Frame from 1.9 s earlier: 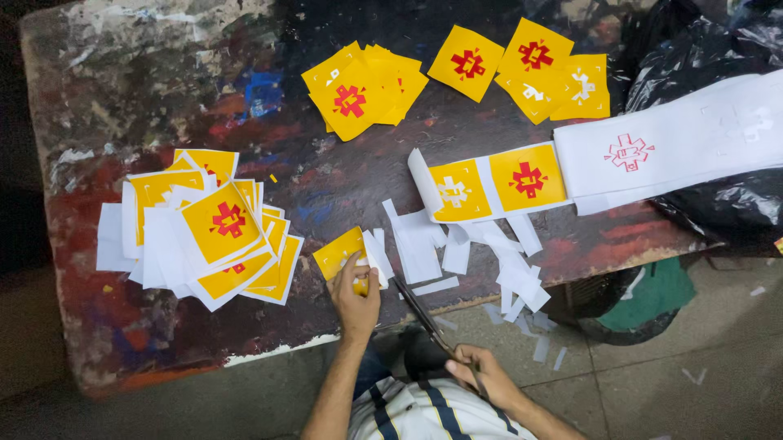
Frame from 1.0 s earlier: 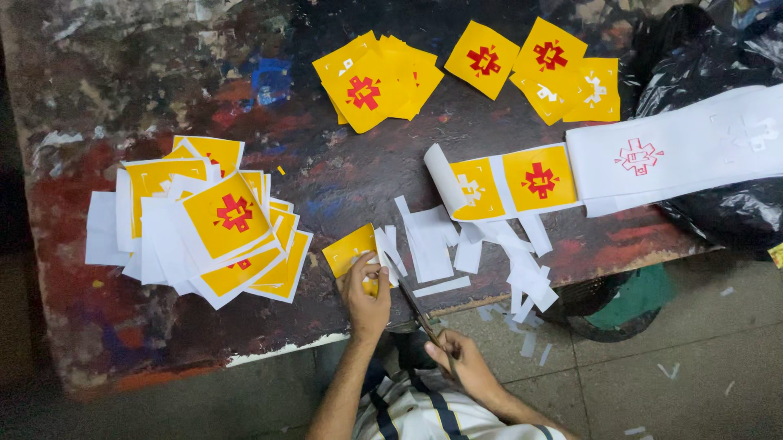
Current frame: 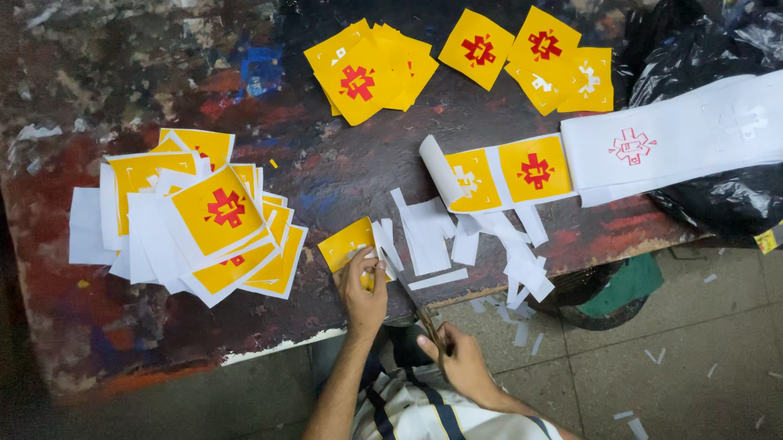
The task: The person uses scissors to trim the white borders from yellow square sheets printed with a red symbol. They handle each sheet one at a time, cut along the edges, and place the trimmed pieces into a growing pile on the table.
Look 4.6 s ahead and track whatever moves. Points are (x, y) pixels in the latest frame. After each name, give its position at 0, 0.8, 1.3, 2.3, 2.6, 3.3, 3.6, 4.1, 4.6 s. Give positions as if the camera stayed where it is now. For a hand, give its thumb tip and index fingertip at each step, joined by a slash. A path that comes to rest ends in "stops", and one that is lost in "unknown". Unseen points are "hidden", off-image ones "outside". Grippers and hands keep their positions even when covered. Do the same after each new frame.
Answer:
large metal scissors: (423, 317) (425, 315) (410, 295) (471, 280) (504, 305) (498, 292) (475, 293) (498, 290) (485, 296)
yellow square sheet with white symbol: (354, 252) (351, 253) (351, 253) (340, 58) (348, 83) stops
yellow square sheet with red symbol: (221, 210) (221, 210) (221, 210) (221, 210) (221, 210) (218, 205) (223, 202) (386, 243) (389, 236)
left hand: (383, 265)/(370, 248) (380, 266)/(363, 243) (380, 267)/(360, 242) (364, 92)/(360, 62) (439, 228)/(418, 191) (279, 219)/(204, 203) (252, 217)/(240, 190) (359, 302)/(376, 269) (404, 276)/(419, 243)
right hand: (421, 340)/(443, 353) (419, 335)/(449, 348) (403, 309)/(428, 326) (471, 309)/(488, 324) (505, 336)/(521, 351) (505, 332)/(513, 344) (482, 328)/(493, 339) (499, 319)/(512, 333) (489, 325)/(503, 339)

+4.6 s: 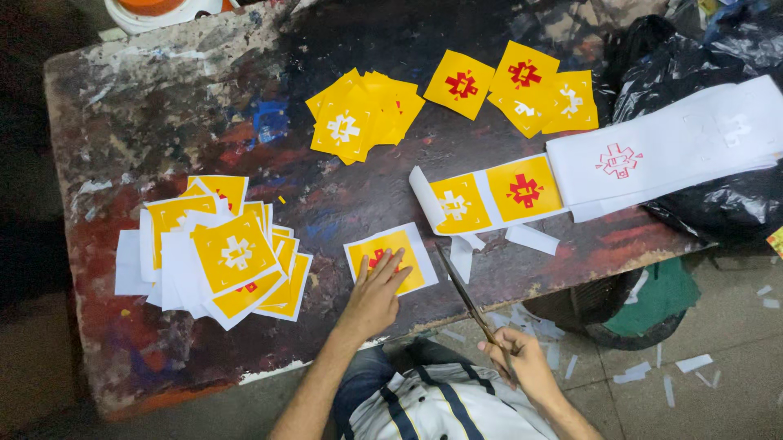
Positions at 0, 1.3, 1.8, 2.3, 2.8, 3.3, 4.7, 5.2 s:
large metal scissors: (477, 315) (451, 327) (461, 359) (430, 329) (426, 324) (419, 313) (457, 338) (461, 340)
yellow square sheet with red symbol: (387, 262) (375, 262) (375, 268) (375, 270) (379, 269) (379, 268) (386, 295) (388, 296)
left hand: (398, 298)/(410, 265) (402, 261)/(390, 273) (391, 262)/(387, 276) (389, 265)/(386, 276) (388, 264)/(386, 274) (389, 265)/(386, 274) (422, 316)/(398, 284) (412, 304)/(398, 291)
right hand: (482, 344)/(497, 358) (449, 345)/(466, 361) (470, 390)/(492, 402) (427, 348)/(446, 360) (423, 343)/(446, 362) (416, 333)/(435, 352) (470, 363)/(474, 386) (474, 365)/(479, 387)

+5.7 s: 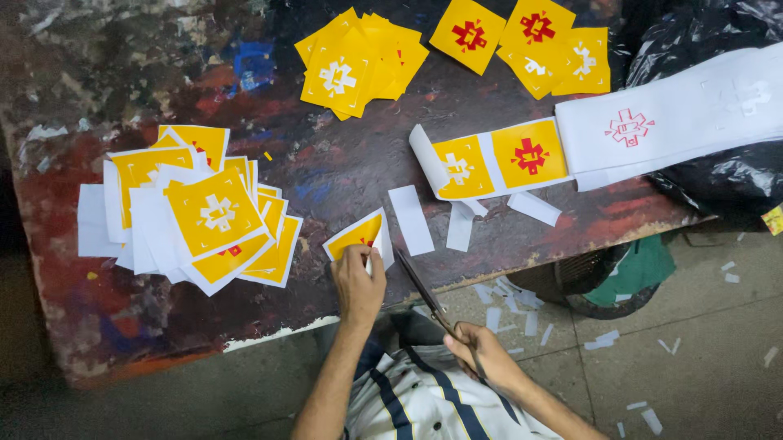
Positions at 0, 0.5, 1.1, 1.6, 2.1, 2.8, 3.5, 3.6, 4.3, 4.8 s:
large metal scissors: (440, 315) (427, 317) (413, 299) (398, 266) (464, 289) (447, 298) (433, 305) (427, 300) (423, 301) (416, 290)
yellow square sheet with red symbol: (361, 244) (358, 251) (354, 252) (355, 250) (352, 228) (346, 231) (342, 232) (339, 231) (343, 236) (346, 237)
left hand: (376, 252)/(370, 253) (376, 258)/(370, 260) (375, 260)/(370, 262) (376, 259)/(369, 260) (381, 280)/(371, 251) (389, 238)/(370, 230) (365, 230)/(357, 235) (366, 232)/(357, 241) (366, 231)/(357, 219) (366, 233)/(350, 212)
right hand: (447, 339)/(465, 353) (427, 341)/(453, 352) (410, 318)/(437, 334) (399, 292)/(421, 313) (470, 312)/(477, 334) (455, 322)/(467, 344) (434, 325)/(457, 340) (426, 324)/(450, 337) (423, 331)/(450, 339) (407, 309)/(436, 321)

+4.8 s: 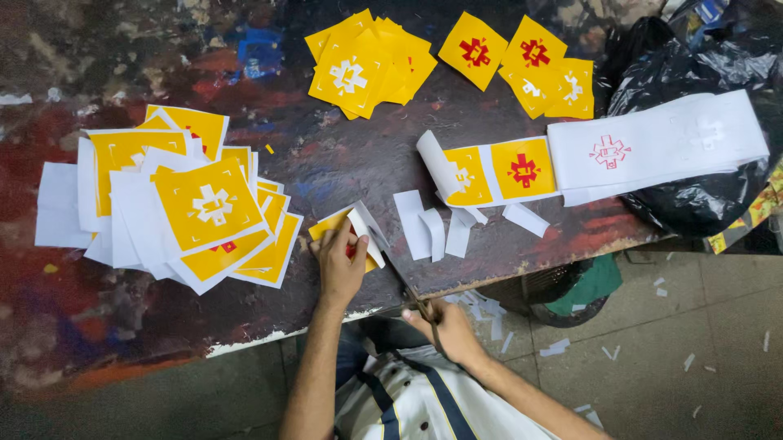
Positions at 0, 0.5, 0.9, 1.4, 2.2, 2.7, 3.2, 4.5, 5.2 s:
large metal scissors: (415, 296) (405, 285) (402, 285) (393, 265) (461, 285) (447, 299) (437, 303) (416, 295) (436, 306)
yellow square sheet with red symbol: (346, 242) (344, 243) (343, 243) (342, 243) (385, 223) (373, 218) (373, 223) (369, 230) (378, 224)
left hand: (367, 239)/(351, 217) (366, 242)/(339, 209) (368, 242)/(339, 210) (364, 242)/(341, 211) (418, 240)/(396, 220) (388, 229)/(382, 226) (393, 250)/(388, 236) (384, 241)/(376, 244) (399, 234)/(393, 235)
right hand: (407, 316)/(433, 327) (403, 308)/(431, 324) (400, 305)/(429, 322) (390, 281)/(411, 304) (470, 304)/(474, 329) (450, 320)/(463, 342) (437, 321)/(451, 343) (419, 306)/(421, 331) (438, 323)/(444, 346)

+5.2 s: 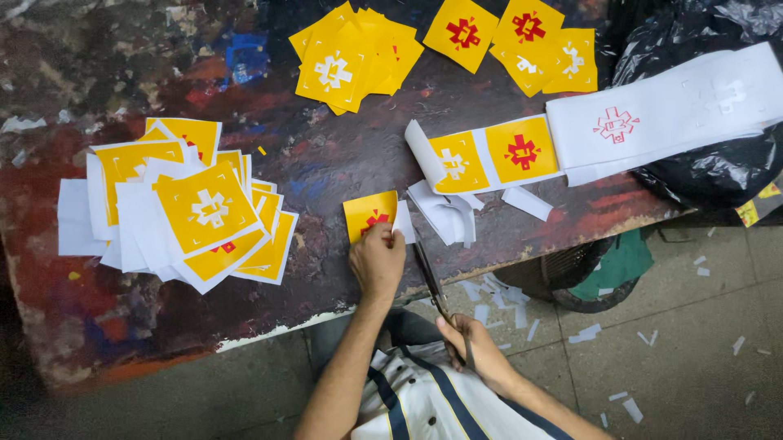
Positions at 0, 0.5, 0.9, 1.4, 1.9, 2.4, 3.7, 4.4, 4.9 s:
large metal scissors: (439, 301) (421, 290) (415, 280) (413, 276) (415, 268) (473, 289) (471, 284) (465, 281) (462, 282)
yellow square sheet with red symbol: (374, 221) (372, 220) (367, 219) (366, 220) (363, 220) (319, 24) (336, 49) stops
yellow square sheet with white symbol: (209, 209) (209, 209) (209, 209) (209, 209) (209, 209) (209, 209) (193, 213) (375, 232) (361, 236)
left hand: (397, 230)/(392, 231) (392, 225)/(389, 232) (389, 227)/(386, 229) (388, 228)/(386, 231) (385, 227)/(382, 227) (341, 60)/(331, 46) (226, 216)/(213, 197) (412, 244)/(374, 213) (399, 250)/(387, 225)
right hand: (440, 318)/(449, 341) (415, 304)/(427, 327) (414, 290)/(427, 315) (413, 290)/(428, 315) (415, 283)/(429, 308) (478, 312)/(494, 334) (482, 309)/(497, 331) (472, 306)/(490, 324) (469, 306)/(487, 324)

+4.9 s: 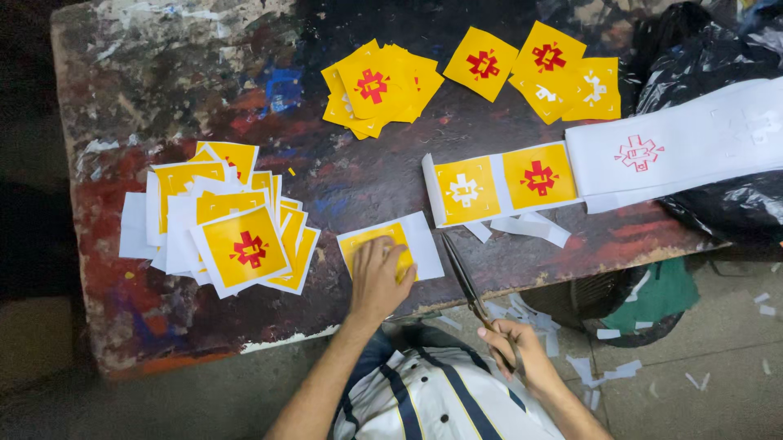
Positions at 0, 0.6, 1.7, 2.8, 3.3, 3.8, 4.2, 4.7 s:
large metal scissors: (477, 306) (448, 305) (472, 329) (432, 314) (427, 308) (415, 287) (410, 280) (483, 309)
yellow square sheet with white symbol: (380, 254) (380, 257) (375, 260) (367, 261) (367, 260) (366, 261) (364, 261) (388, 265)
left hand: (416, 270)/(406, 246) (406, 250)/(396, 231) (390, 254)/(389, 242) (386, 252)/(381, 239) (385, 253)/(379, 245) (386, 254)/(379, 245) (387, 254)/(378, 244) (396, 295)/(403, 285)
right hand: (483, 330)/(501, 350) (448, 322)/(463, 344) (475, 350)/(492, 370) (429, 328)/(449, 347) (424, 327)/(454, 345) (414, 308)/(435, 330) (410, 297)/(430, 319) (485, 330)/(498, 355)

